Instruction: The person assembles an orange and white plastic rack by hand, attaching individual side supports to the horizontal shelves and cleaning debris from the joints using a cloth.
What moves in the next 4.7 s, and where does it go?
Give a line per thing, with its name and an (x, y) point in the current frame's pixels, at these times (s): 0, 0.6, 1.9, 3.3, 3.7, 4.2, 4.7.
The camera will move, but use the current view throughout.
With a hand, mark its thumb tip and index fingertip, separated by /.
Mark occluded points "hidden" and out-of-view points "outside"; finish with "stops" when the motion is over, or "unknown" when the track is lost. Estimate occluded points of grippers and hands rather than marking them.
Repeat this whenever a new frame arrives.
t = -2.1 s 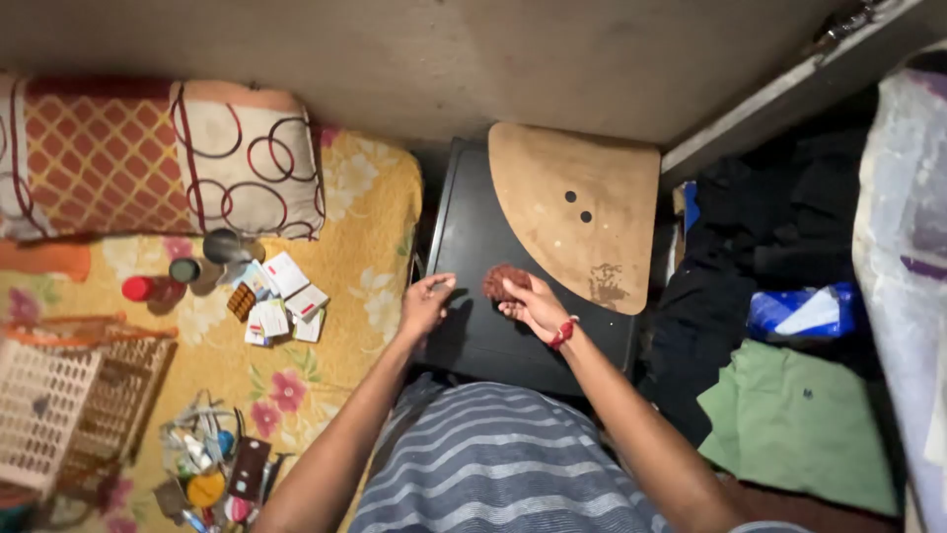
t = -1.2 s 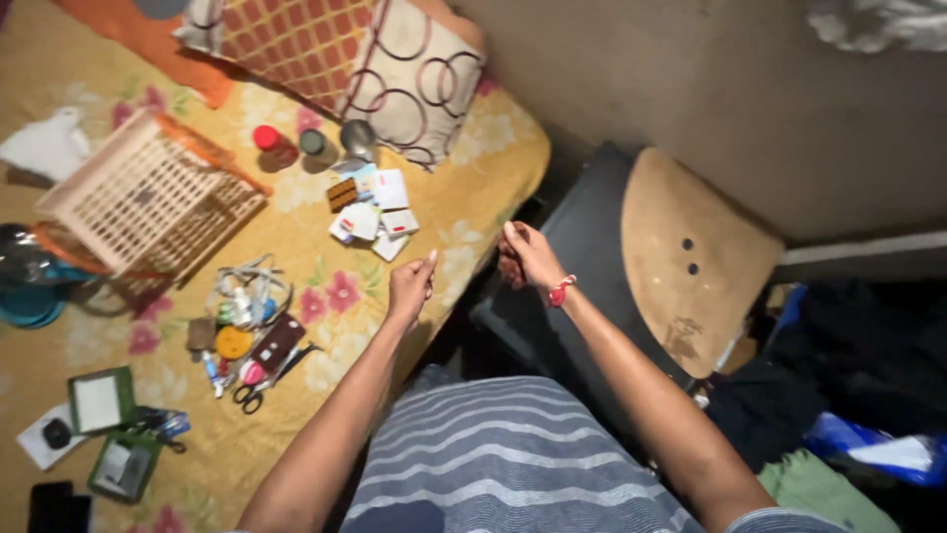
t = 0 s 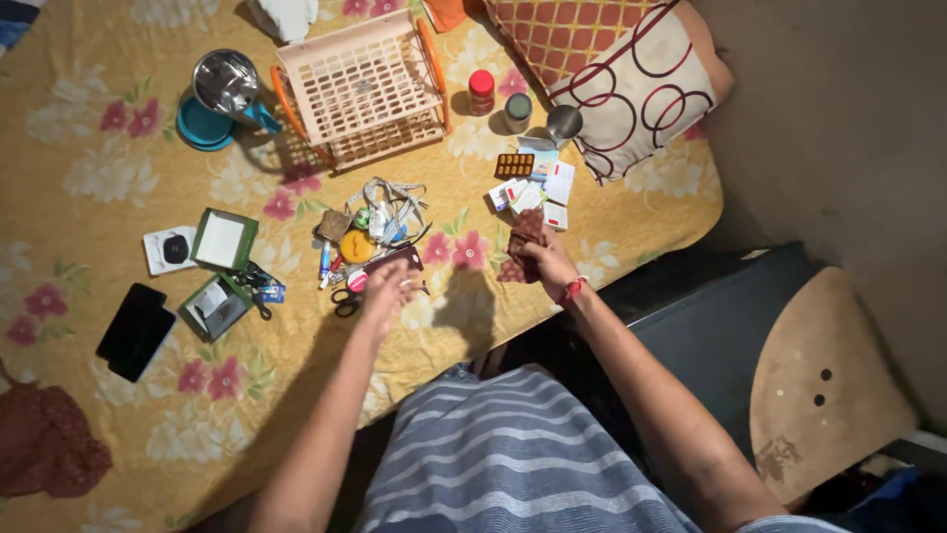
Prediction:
orange and white plastic rack: (364, 93) (364, 93) (450, 137) (782, 379) (806, 407) (824, 404) (824, 404)
small reddish-brown dotted cloth: (525, 244) (511, 226) (573, 235) (792, 499) (808, 519) outside (846, 468)
left hand: (404, 266)/(406, 259) (341, 132)/(365, 139) (423, 197)/(426, 180) (687, 361)/(699, 360) (716, 388)/(712, 394) (716, 295)/(695, 294) (756, 293)/(754, 268)
right hand: (523, 250)/(522, 235) (529, 210)/(512, 195) (605, 217)/(579, 209) (803, 478)/(819, 466) (838, 504)/(832, 492) outside (878, 490)/(881, 468)

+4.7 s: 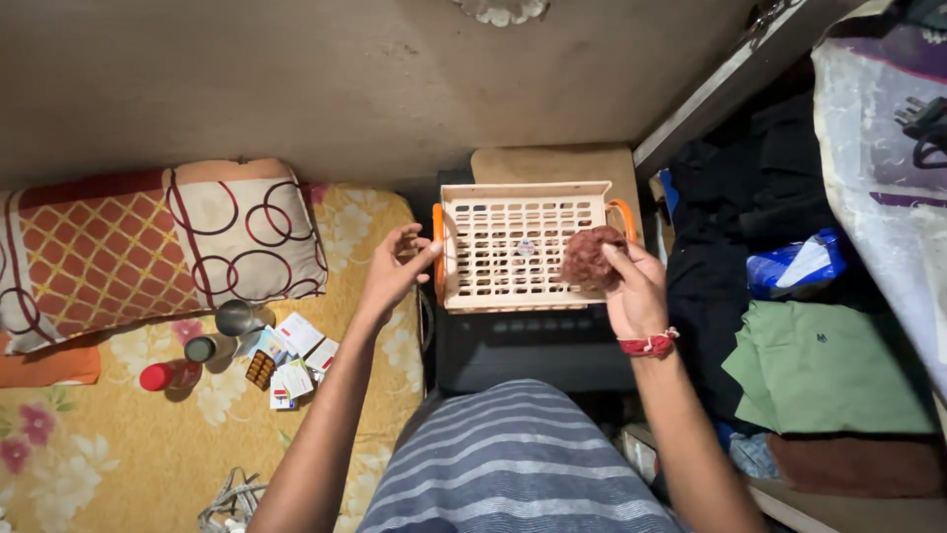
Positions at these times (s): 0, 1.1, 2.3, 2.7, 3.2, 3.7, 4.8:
orange and white plastic rack: (527, 247) (520, 243) (516, 257) (509, 259) (510, 261) (524, 249) (515, 257)
small reddish-brown dotted cloth: (589, 258) hidden (659, 250) (531, 248) (489, 231) (455, 240) (532, 210)
left hand: (435, 246)/(420, 227) (425, 257)/(421, 206) (435, 242)/(430, 212) (429, 248)/(427, 211) (432, 240)/(432, 221) (436, 237)/(431, 223) (435, 233)/(428, 206)
right hand: (609, 248)/(596, 233) (609, 259)/(604, 235) (660, 259)/(674, 238) (543, 228)/(538, 223) (493, 233)/(486, 213) (455, 247)/(470, 241) (555, 202)/(532, 176)

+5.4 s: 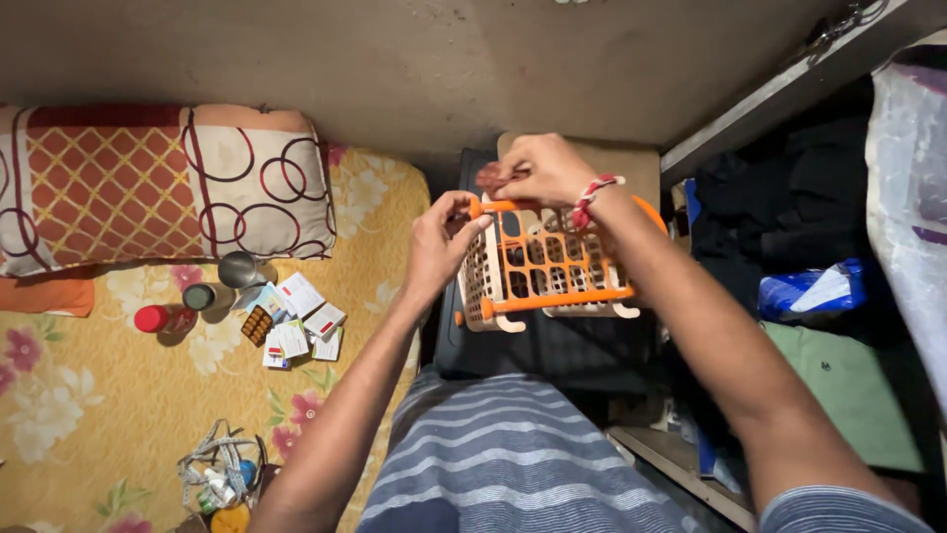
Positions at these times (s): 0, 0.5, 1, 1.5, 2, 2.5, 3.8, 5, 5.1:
orange and white plastic rack: (550, 261) (552, 256) (555, 250) (547, 249) (568, 256) (562, 251) (568, 254) stops
small reddish-brown dotted cloth: (494, 178) (460, 183) (534, 145) (525, 119) (508, 211) (477, 284) hidden (480, 276) (482, 279)
left hand: (486, 218)/(476, 202) (476, 214)/(469, 197) (470, 215)/(461, 199) (462, 211)/(459, 189) (465, 221)/(475, 200) (469, 209)/(478, 192) (495, 221)/(489, 200) (495, 223)/(483, 189) (500, 223)/(487, 187)
right hand: (501, 196)/(506, 179) (475, 193)/(477, 179) (531, 133)/(535, 137) (521, 128)/(528, 116) (483, 246)/(478, 223) (493, 283)/(487, 279) (498, 292)/(502, 285) (491, 293)/(484, 277) (492, 287)/(487, 274)

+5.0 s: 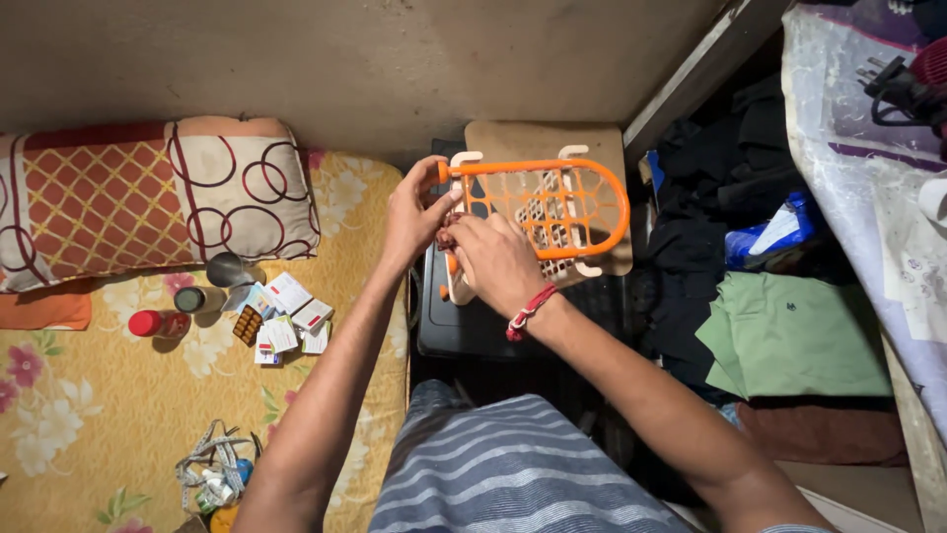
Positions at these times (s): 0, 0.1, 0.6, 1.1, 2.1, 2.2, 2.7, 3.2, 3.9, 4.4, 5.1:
orange and white plastic rack: (533, 219) (531, 219) (528, 217) (522, 226) (528, 217) (531, 223) (536, 223) (528, 223) (541, 224) (530, 226) (548, 230)
small reddish-brown dotted cloth: (445, 237) (448, 240) (506, 243) (559, 264) (553, 285) (563, 268) (470, 196) (544, 246) (475, 239) (521, 235) (509, 220)
left hand: (458, 193)/(443, 163) (461, 192)/(446, 160) (458, 192)/(439, 157) (443, 255)/(441, 244) (460, 258)/(462, 252) (464, 264)/(465, 251) (479, 277)/(473, 261) (475, 277)/(468, 260) (477, 274)/(467, 254) (466, 268)/(455, 249) (484, 248)/(472, 229)
right hand: (457, 251)/(449, 238) (458, 246)/(452, 235) (519, 229)/(502, 224) (588, 238)/(573, 228) (555, 275)/(548, 278) (566, 255)/(575, 245) (483, 223)/(474, 203) (552, 222)/(546, 214) (478, 249)/(483, 234) (538, 205)/(528, 199) (496, 217)/(508, 200)

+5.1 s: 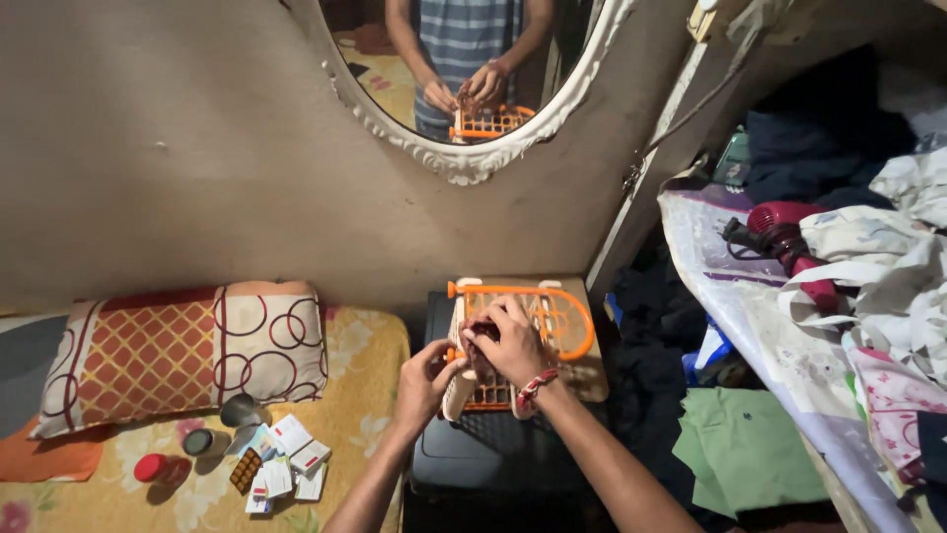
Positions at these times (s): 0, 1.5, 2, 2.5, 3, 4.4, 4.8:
orange and white plastic rack: (518, 343) (510, 324) (504, 303) stops
small reddish-brown dotted cloth: (482, 333) (461, 303) (474, 285) (471, 295) (449, 300) (459, 262) (465, 285)
left hand: (465, 360)/(455, 346) (461, 335)/(452, 322) (453, 313)/(447, 298) (455, 310)/(455, 285) (455, 308)/(454, 293) (457, 312)/(453, 295) (461, 315)/(457, 300)
right hand: (472, 331)/(481, 317) (472, 311)/(472, 297) (475, 300)/(483, 279) (479, 291)/(479, 275) (449, 314)/(448, 298) (464, 286)/(462, 278) (460, 299)/(467, 272)

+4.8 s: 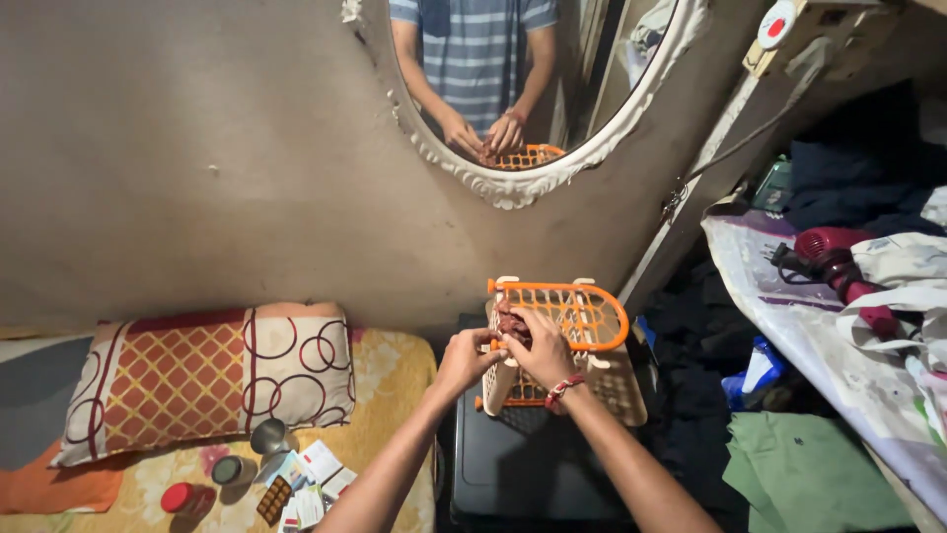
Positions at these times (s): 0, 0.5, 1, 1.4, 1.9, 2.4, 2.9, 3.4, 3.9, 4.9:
small reddish-brown dotted cloth: (512, 323) (539, 299) (533, 308) (523, 344) (498, 362) (579, 360) (554, 306) (528, 297) (504, 288) (544, 308)
left hand: (505, 353)/(499, 337) (503, 344)/(495, 328) (500, 351)/(495, 331) (498, 345)/(492, 329) (494, 345)/(490, 331) (489, 326)/(482, 320) (496, 297)/(491, 270) (498, 296)/(494, 278) (497, 291)/(496, 277) (487, 286)/(493, 274)
right hand: (507, 336)/(514, 310) (541, 301)/(552, 293) (532, 304)/(540, 290) (515, 360)/(518, 350) (505, 366)/(499, 352) (608, 340)/(594, 335) (545, 299)/(559, 286) (516, 298)/(524, 300) (504, 284)/(514, 286) (543, 296)/(536, 300)

